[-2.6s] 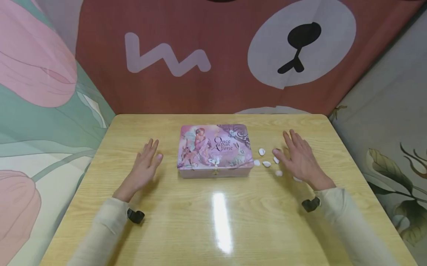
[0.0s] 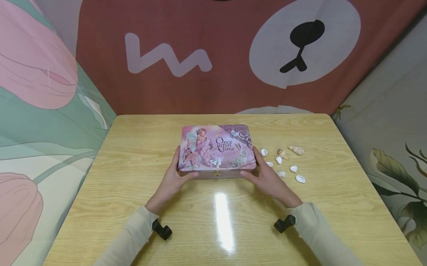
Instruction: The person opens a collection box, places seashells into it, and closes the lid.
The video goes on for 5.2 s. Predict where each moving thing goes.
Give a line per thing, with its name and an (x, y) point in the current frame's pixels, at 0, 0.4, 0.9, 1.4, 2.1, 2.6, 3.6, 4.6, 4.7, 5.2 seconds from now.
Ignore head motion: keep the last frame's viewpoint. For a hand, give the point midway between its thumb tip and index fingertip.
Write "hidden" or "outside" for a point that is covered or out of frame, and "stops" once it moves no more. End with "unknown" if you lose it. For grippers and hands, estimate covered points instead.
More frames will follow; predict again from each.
right hand: (250, 158) (249, 156) (252, 176) (235, 182) (222, 181) (219, 182) (219, 181) (221, 167) (225, 165) (254, 153)

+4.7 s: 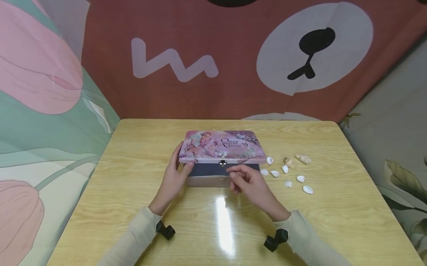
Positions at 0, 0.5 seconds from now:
right hand: (231, 174) (261, 162)

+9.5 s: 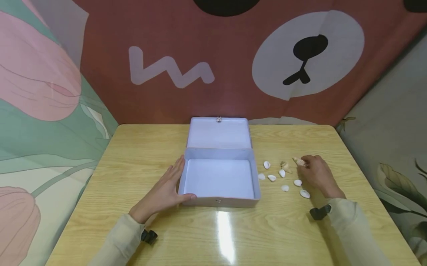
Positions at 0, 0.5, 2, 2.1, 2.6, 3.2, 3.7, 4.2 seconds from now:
long cream spiral shell: (300, 162) (296, 159) (266, 148) (262, 150) (246, 153) (226, 163) (223, 166) (239, 187)
right hand: (302, 162) (298, 160) (268, 149) (265, 149) (250, 153) (232, 164) (229, 167) (229, 166)

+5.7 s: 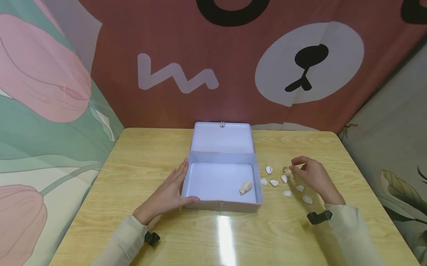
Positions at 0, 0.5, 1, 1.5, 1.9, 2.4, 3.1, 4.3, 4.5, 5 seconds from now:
small tan conch shell: (288, 171) (288, 171) (287, 170) (287, 167) (286, 164) (283, 161) (278, 157) (255, 157) (251, 158) (241, 163)
right hand: (293, 164) (292, 172) (289, 171) (289, 169) (287, 165) (284, 162) (279, 158) (257, 159) (252, 160) (241, 166)

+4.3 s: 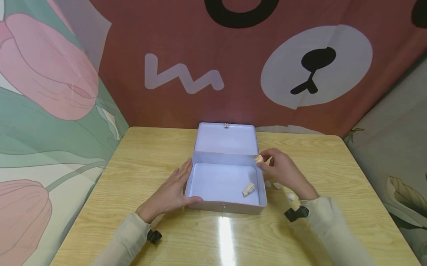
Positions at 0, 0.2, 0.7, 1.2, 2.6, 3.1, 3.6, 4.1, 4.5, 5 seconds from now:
small tan conch shell: (260, 159) (255, 160) (244, 165) (238, 188) stops
small white clam shell: (278, 185) (278, 185) (278, 185) (278, 185) (278, 185) (278, 185) (277, 184) (278, 184) (280, 179) (274, 166)
right hand: (261, 161) (256, 162) (245, 168) (246, 167) (282, 173) (280, 184) (279, 187) (280, 186) (281, 181) (276, 168)

